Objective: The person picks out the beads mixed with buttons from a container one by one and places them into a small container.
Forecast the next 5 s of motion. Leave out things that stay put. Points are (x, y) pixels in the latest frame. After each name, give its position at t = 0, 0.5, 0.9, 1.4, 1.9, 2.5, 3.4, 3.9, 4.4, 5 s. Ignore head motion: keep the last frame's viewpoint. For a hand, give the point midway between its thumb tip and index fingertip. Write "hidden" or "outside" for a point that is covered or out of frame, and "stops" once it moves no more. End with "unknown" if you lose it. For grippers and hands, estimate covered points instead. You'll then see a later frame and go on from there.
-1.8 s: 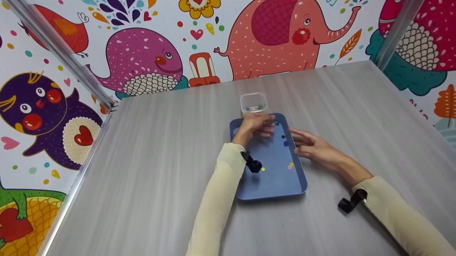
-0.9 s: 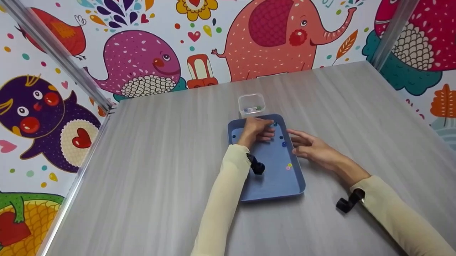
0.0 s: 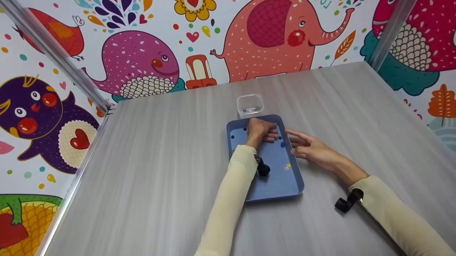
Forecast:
left hand: (275, 129) (274, 129) (274, 129) (275, 130) (274, 129) (270, 122) (262, 115) (253, 112) (245, 111) (245, 112)

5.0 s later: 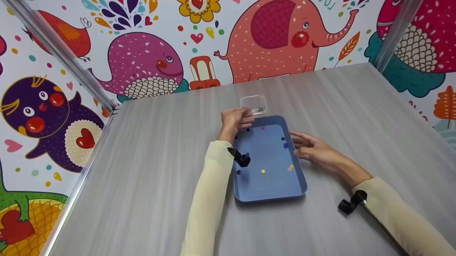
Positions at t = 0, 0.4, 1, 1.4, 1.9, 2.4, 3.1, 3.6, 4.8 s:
left hand: (248, 113) (251, 113) (260, 119) (269, 126) (275, 135) (280, 143) (283, 146) stops

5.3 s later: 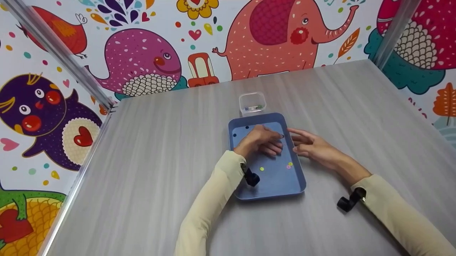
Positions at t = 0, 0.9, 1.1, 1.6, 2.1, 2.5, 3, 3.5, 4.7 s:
left hand: (281, 142) (274, 129) (272, 125) (268, 116) (261, 111) (257, 110) (254, 110) (253, 111) (246, 109)

